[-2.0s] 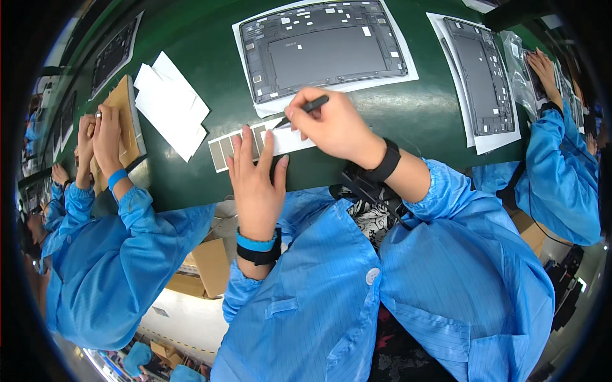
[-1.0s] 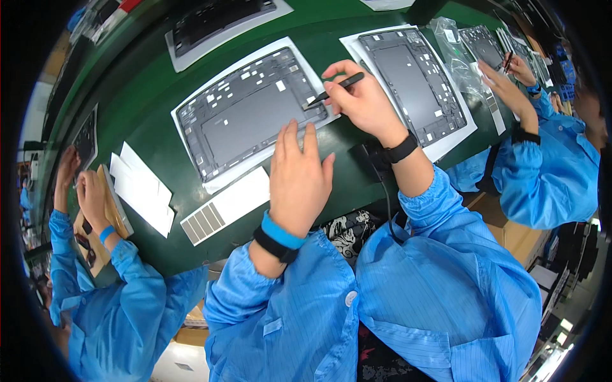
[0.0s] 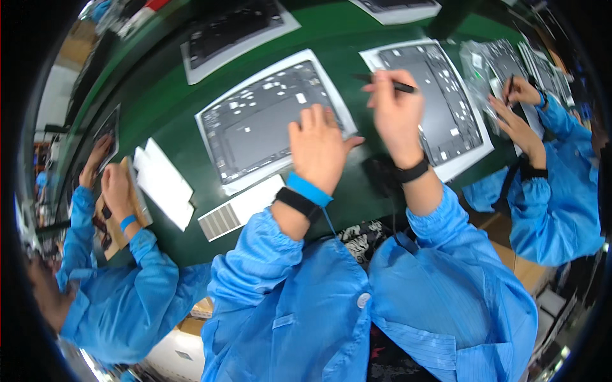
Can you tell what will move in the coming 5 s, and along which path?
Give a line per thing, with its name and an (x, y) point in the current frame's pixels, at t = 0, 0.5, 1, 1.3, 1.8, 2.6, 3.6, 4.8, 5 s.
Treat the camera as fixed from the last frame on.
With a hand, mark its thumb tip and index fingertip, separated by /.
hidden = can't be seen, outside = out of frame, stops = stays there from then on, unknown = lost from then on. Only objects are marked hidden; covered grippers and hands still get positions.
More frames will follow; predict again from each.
black tweezers: (390, 84) (326, 106) (334, 76) (327, 63) (341, 88) (366, 135) (243, 195) (267, 174) (268, 175)
gray tablet shell on white sheet: (270, 122) (278, 111) (281, 85) (276, 74) (244, 30) (161, 109) stops
gray tablet shell on white sheet: (234, 32) (234, 32) (222, 37) (203, 31) (127, 120) (290, 183) (296, 168) stops
left hand: (353, 138)/(324, 109) (219, 130)/(215, 138) (187, 61)/(184, 67) (148, 58)/(150, 58) (110, 192)/(113, 178) (251, 213)/(232, 191) (261, 230)/(240, 211) (256, 215)/(245, 202) (258, 214)/(245, 201)
right hand: (369, 76)/(367, 76) (327, 145)/(324, 112) (327, 119)/(329, 93) (312, 106)/(314, 81) (267, 45)/(270, 33) (357, 172)/(348, 132) (232, 199)/(236, 198) (257, 175)/(256, 175) (257, 176)/(258, 176)

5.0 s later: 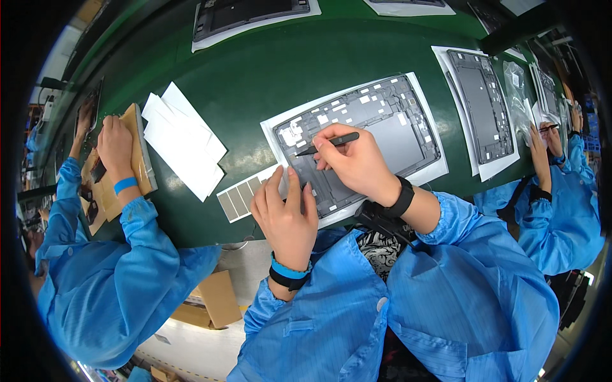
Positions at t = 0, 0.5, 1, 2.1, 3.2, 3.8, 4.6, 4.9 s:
black tweezers: (329, 144) (327, 146) (292, 168) (348, 188) (341, 145) (451, 131) stops
left hand: (304, 189)/(292, 172) (312, 180)/(292, 157) unknown
right hand: (317, 143)/(314, 144) (316, 145)/(314, 148) (282, 169)/(284, 170) (336, 187)/(333, 185) (329, 141)/(319, 135) (446, 128)/(440, 126) stops

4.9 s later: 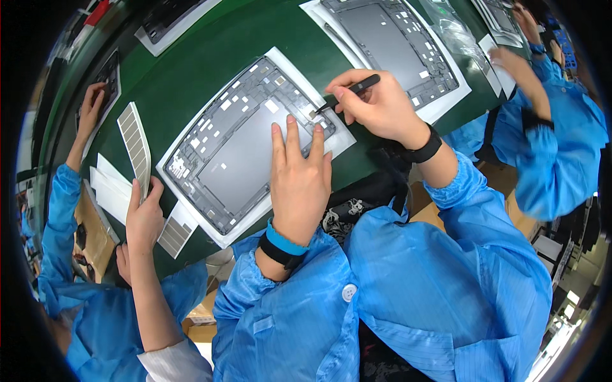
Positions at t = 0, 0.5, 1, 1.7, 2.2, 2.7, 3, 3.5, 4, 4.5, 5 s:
black tweezers: (348, 94) (343, 93) (345, 94) (324, 122) (308, 62) (294, 20) (298, 16) hidden hidden hidden (383, 86)
gray tablet shell on white sheet: (247, 143) (247, 143) (247, 143) (249, 143) (238, 88) (223, 51) (227, 40) (189, 18) (144, 50) (144, 50) hidden
gray tablet shell on white sheet: (174, 13) (174, 13) (174, 13) (174, 13) (174, 13) (164, 18) (175, 15) (79, 103) (234, 149) (257, 166) (229, 189)
left hand: (324, 154)/(316, 129) (325, 152)/(318, 127) (326, 150)/(316, 122) (198, 190)/(184, 199) (165, 107)/(164, 110) (125, 58)/(128, 63) (140, 51)/(139, 54) (41, 184)/(48, 175) (190, 208)/(187, 187) (218, 211)/(185, 201) (230, 235)/(204, 217)
right hand: (336, 93)/(330, 94) (330, 94)/(325, 94) (334, 95)/(329, 95) (332, 165)/(320, 135) (327, 115)/(315, 84) (290, 73)/(285, 39) (288, 62)/(287, 32) (228, 13)/(229, 0) (294, 40)/(280, 41) (320, 110)/(299, 71) (361, 88)/(330, 66)

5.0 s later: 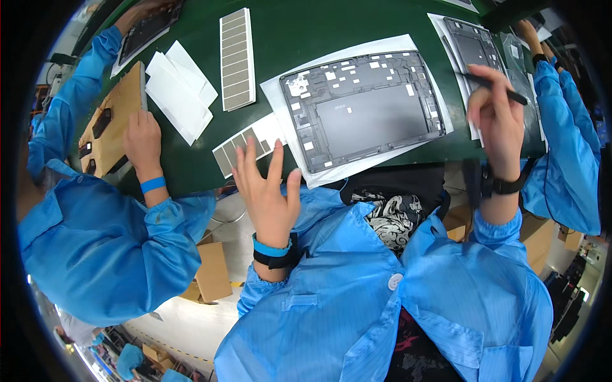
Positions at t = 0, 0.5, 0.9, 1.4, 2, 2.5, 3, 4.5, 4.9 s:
black tweezers: (495, 88) (298, 129) (320, 133) (348, 139) (346, 143) (297, 130) (340, 86) (274, 115) (387, 75)
left hand: (295, 171)/(279, 141) (299, 172)/(288, 149) (298, 170)/(289, 146) (310, 171)/(301, 150) (327, 173)/(312, 145) (313, 182)/(285, 151) (305, 165)/(278, 143) (310, 175)/(278, 143) (302, 170)/(272, 140)
right hand: (485, 82)/(464, 62) (282, 132)/(284, 133) (295, 107)/(289, 103) (335, 133)/(328, 128) (335, 138)/(330, 137) (285, 131)/(289, 134) (329, 81)/(319, 77) (264, 119)/(264, 119) (375, 66)/(362, 61)

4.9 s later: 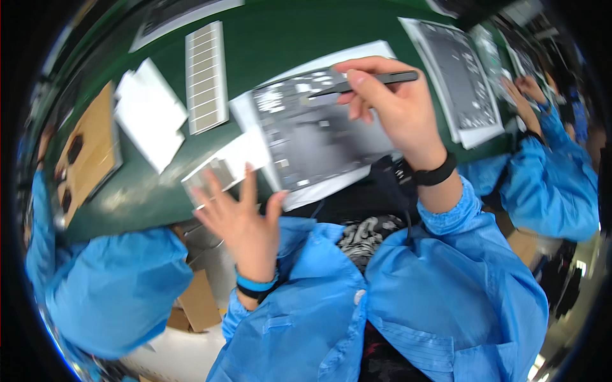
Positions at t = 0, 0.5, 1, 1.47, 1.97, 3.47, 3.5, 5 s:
black tweezers: (363, 84) (441, 117) (437, 117) (421, 122) (396, 130) hidden hidden (265, 132)
gray tablet shell on white sheet: (327, 124) (327, 124) (327, 124) (327, 124) (329, 119) outside outside hidden
gray tablet shell on white sheet: hidden outside outside outside outside outside outside (327, 119)
left hand: (279, 193)/(245, 164) (400, 160)/(394, 124) (398, 155)/(401, 118) (374, 151)/(356, 120) (261, 171)/(253, 185) unknown
right hand: (351, 75)/(336, 71) (435, 111)/(425, 112) (430, 114)/(424, 112) (422, 152)/(418, 131) (395, 164)/(395, 145) (335, 17)/(342, 9) (334, 11)/(342, 4) (252, 133)/(250, 135)

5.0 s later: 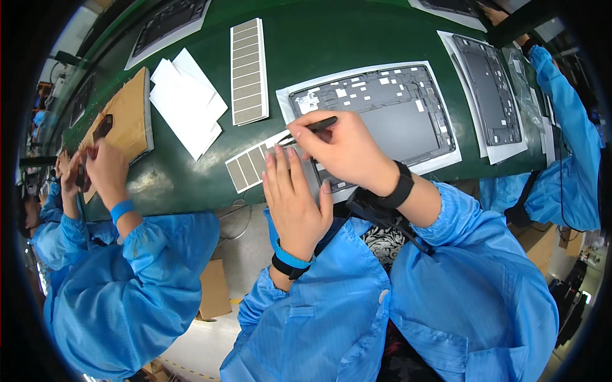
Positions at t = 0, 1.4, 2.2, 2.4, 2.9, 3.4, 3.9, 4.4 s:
black tweezers: (308, 130) (344, 108) (364, 105) (311, 140) (337, 135) (359, 158) (354, 161) (306, 149)
left hand: (320, 182)/(290, 149) (320, 168)/(308, 145) (319, 182)/(290, 147) (323, 204)/(288, 168) (324, 204)/(289, 167) (330, 201)/(306, 171) (345, 195)/(318, 165) (325, 203)/(289, 172)
right hand: (296, 130)/(292, 130) (335, 105)/(326, 107) (345, 105)/(339, 109) (299, 143)/(301, 145) (323, 136)/(310, 131) (347, 159)/(339, 156) (348, 160)/(340, 157) (295, 155)/(296, 156)

